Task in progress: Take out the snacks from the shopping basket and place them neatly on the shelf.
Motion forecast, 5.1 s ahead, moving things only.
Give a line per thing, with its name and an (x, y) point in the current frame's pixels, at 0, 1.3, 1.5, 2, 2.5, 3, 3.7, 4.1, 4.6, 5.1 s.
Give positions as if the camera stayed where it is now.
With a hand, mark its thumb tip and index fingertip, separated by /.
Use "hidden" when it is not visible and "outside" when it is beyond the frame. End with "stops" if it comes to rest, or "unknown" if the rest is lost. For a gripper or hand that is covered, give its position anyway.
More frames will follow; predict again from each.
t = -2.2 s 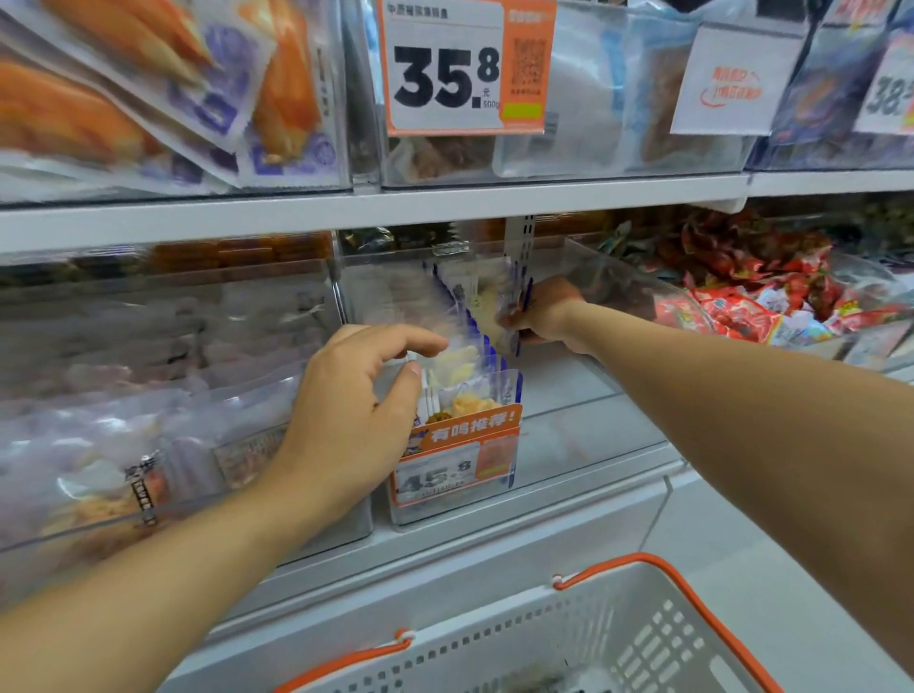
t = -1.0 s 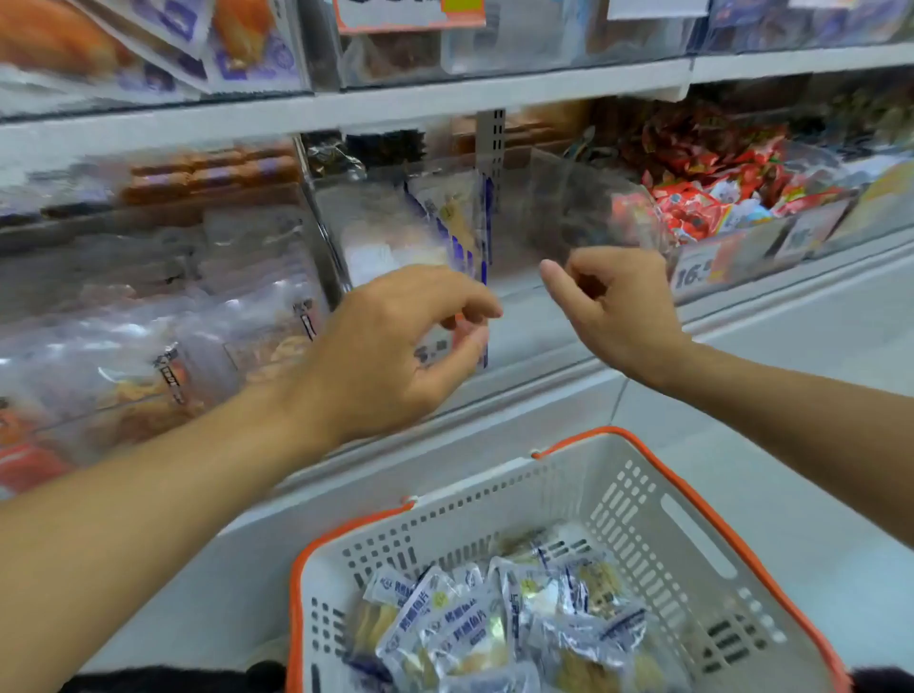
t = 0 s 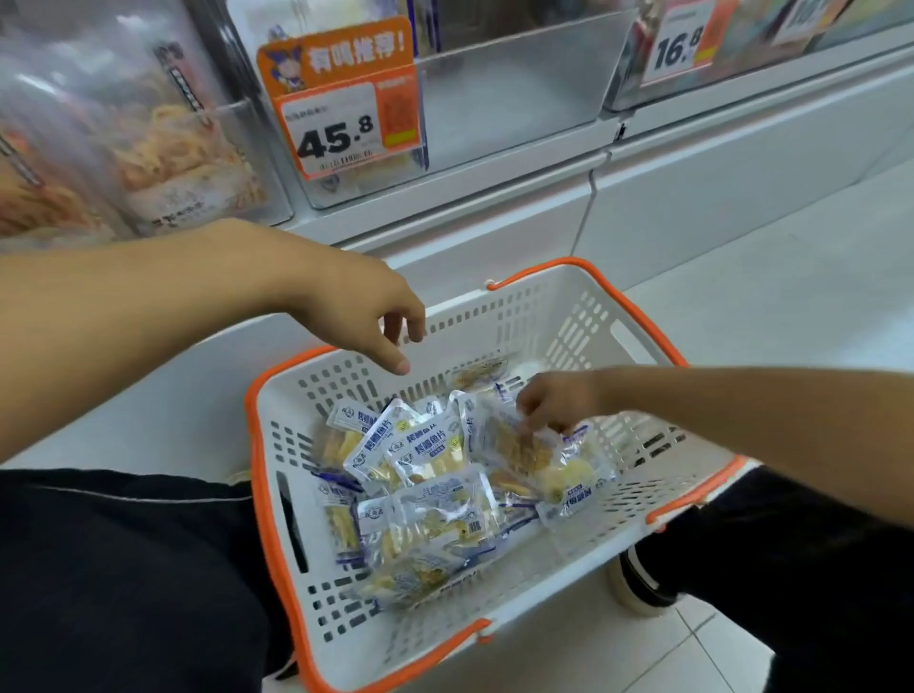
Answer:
clear and purple fish snack packet: (511, 443) outside outside outside outside outside outside stops
clear and purple fish snack packet: hidden hidden hidden hidden hidden hidden (558, 386) (557, 471) (555, 394) outside
left hand: (413, 378)/(425, 340) (406, 15)/(407, 6) outside outside outside outside (475, 111)/(479, 109) (468, 380)/(467, 360) (462, 363)/(468, 304) outside
right hand: (526, 431)/(538, 434) (517, 90)/(482, 49) outside (451, 14)/outside (411, 11)/outside (411, 16)/outside (499, 115)/(549, 152) (572, 482)/(563, 417) (562, 367)/(565, 364) (500, 82)/(493, 79)

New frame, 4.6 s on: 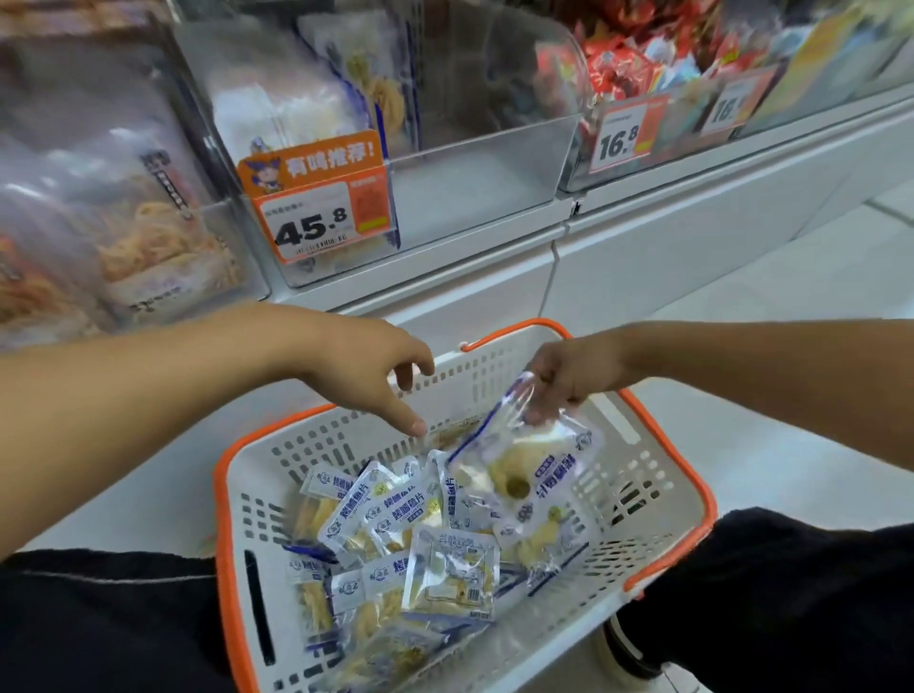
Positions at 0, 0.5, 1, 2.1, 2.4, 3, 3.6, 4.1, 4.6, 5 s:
clear and purple fish snack packet: (526, 460) (369, 116) (439, 24) (379, 85) (379, 85) (379, 85) (379, 85) (379, 85) hidden hidden
clear and purple fish snack packet: hidden hidden hidden (531, 509) (531, 509) (532, 530) (465, 225) (453, 22) (392, 94) (381, 90)
left hand: (433, 434)/(440, 371) (365, 121)/(343, 83) (249, 71)/(274, 64) (262, 25)/(289, 14) (424, 428)/(433, 412) (403, 428)/(411, 409) (435, 274)/(435, 255) (253, 53)/(261, 22) (270, 60)/(292, 52) (258, 73)/(292, 64)
right hand: (534, 427)/(537, 425) (459, 184)/(454, 178) (472, 62)/(481, 67) outside/(456, 9) (493, 411)/(513, 404) (544, 522)/(531, 496) (469, 188)/(452, 173) (489, 27)/(496, 18) (422, 86)/(433, 67) (406, 90)/(421, 62)

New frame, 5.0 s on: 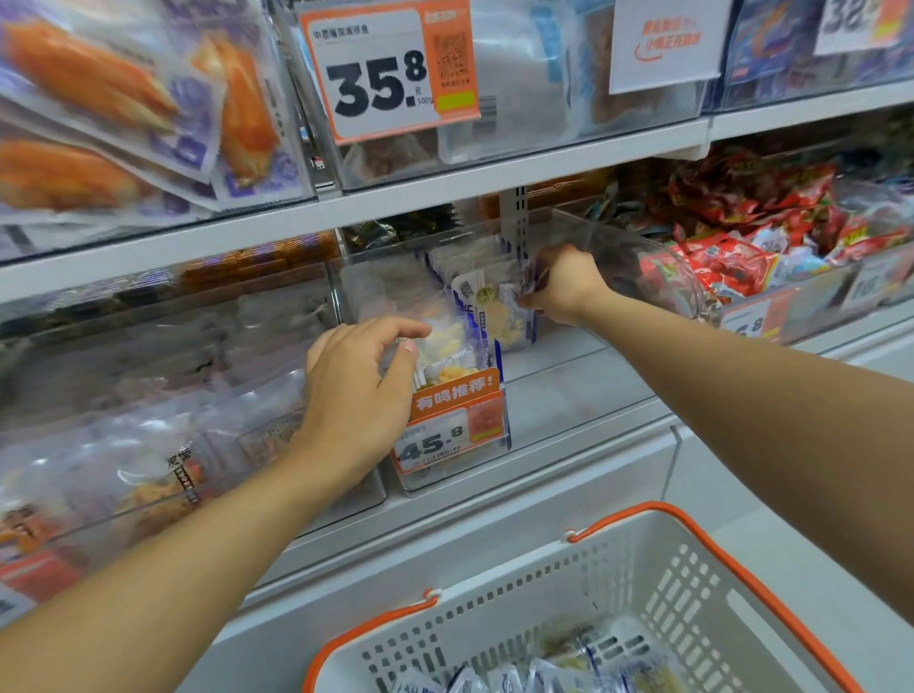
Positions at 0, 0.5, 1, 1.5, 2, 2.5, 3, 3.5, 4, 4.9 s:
clear and purple fish snack packet: outside outside outside outside (536, 578) (521, 363) (524, 318) (503, 309) stops
left hand: (404, 332)/(430, 320) (402, 310)/(418, 295) (499, 681)/(502, 645) (507, 681)/(499, 636) (521, 547)/(523, 489) (520, 354)/(494, 289) (414, 332)/(428, 319) (412, 332)/(428, 317) (412, 331)/(427, 316) (424, 335)/(437, 318)
right hand: (518, 302)/(530, 277) (532, 269)/(548, 259) outside outside (606, 579)/(600, 504) (547, 394)/(567, 392) (545, 332)/(557, 324) (522, 326)/(545, 312) (510, 311)/(541, 306) (510, 292)/(537, 289)

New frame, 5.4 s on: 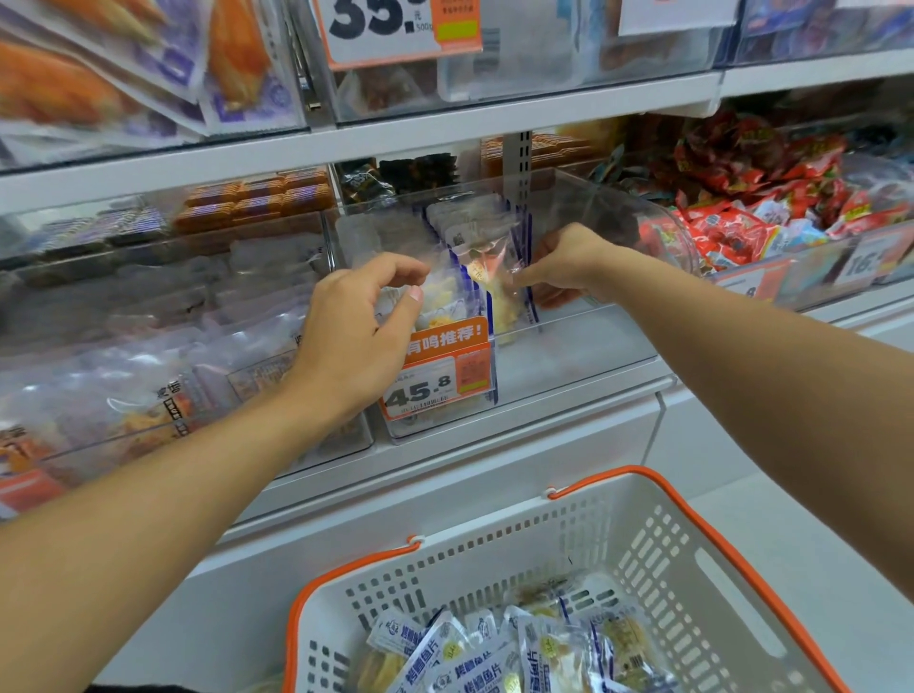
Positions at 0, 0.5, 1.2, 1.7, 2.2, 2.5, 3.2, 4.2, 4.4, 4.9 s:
clear and purple fish snack packet: outside outside outside outside outside (504, 531) (526, 274) (502, 283) stops
left hand: (413, 283)/(425, 266) (415, 282)/(427, 265) (417, 282)/(429, 264) (523, 584)/(525, 553) (460, 651)/(469, 585) (525, 529)/(504, 505) (409, 278)/(417, 258) (435, 272)/(442, 257) (527, 420)/(518, 420) (471, 611)/(478, 568)
right hand: (500, 285)/(525, 268) (501, 281)/(526, 264) (507, 251)/(528, 259) (518, 501)/(553, 525) outside (522, 445)/(527, 423) (552, 270)/(563, 273) (554, 207)/(571, 232) (544, 331)/(586, 380) outside

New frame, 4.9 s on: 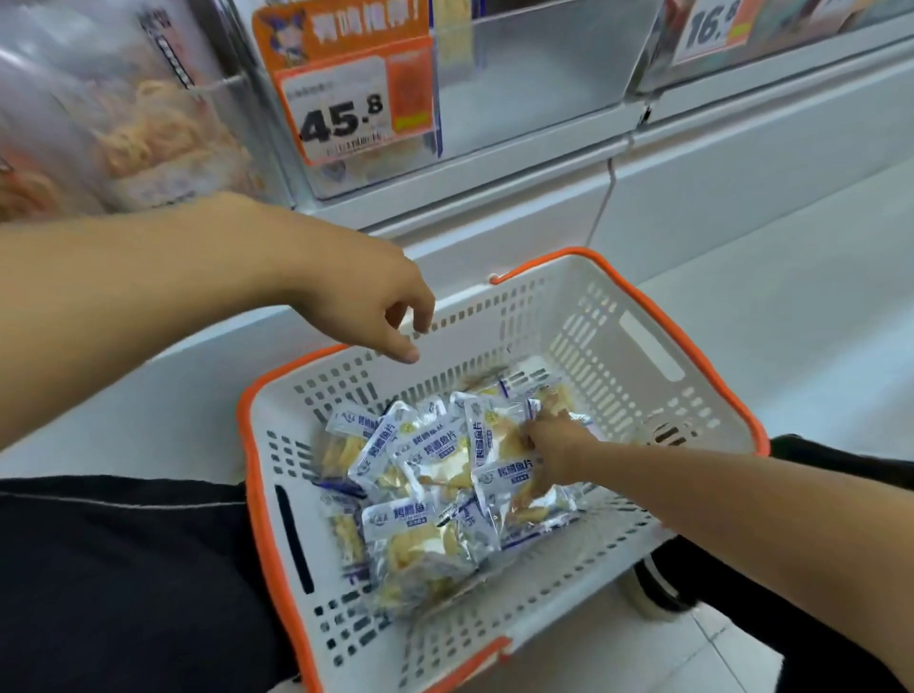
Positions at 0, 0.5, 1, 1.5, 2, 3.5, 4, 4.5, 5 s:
clear and purple fish snack packet: (526, 496) (514, 333) outside outside outside outside hidden hidden hidden
clear and purple fish snack packet: hidden hidden hidden hidden hidden (509, 197) outside outside outside
left hand: (428, 360)/(430, 332) (489, 346)/(476, 300) outside outside outside (492, 245)/(484, 203) outside/(542, 48) outside outside
right hand: (530, 499)/(532, 446) (520, 308)/(528, 278) outside outside outside (580, 73)/(525, 112) (567, 18)/(533, 27) outside outside

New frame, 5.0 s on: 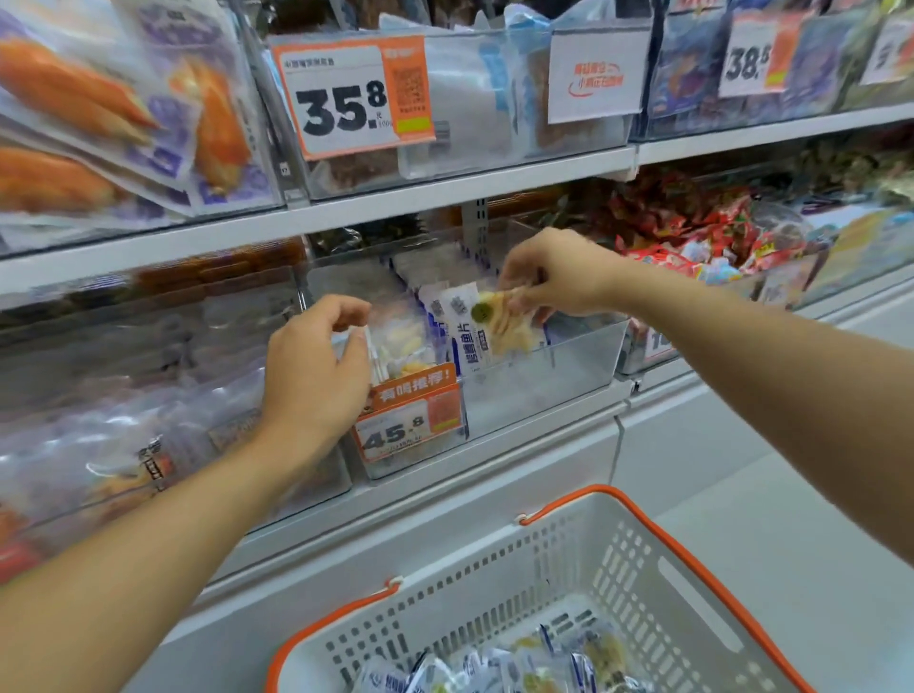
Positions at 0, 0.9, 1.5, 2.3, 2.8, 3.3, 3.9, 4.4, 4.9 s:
clear and purple fish snack packet: (493, 323) (467, 325) (477, 326) (477, 326) (477, 326) (477, 326) hidden hidden hidden
clear and purple fish snack packet: outside outside outside outside (561, 519) (530, 251) (473, 329) (482, 322) (482, 322)
left hand: (357, 324)/(373, 304) (365, 334)/(384, 313) (463, 385)/(469, 362) (469, 643)/(470, 619) (541, 581)/(520, 528) (435, 296)/(429, 273) (402, 324)/(417, 309) (444, 349)/(455, 331) (494, 674)/(499, 644)
right hand: (514, 303)/(509, 292) (518, 306)/(514, 294) (541, 284)/(556, 289) outside/(550, 668) (589, 454)/(586, 466) (565, 255)/(563, 247) (506, 319)/(519, 324) (521, 288)/(544, 295) outside/(595, 682)

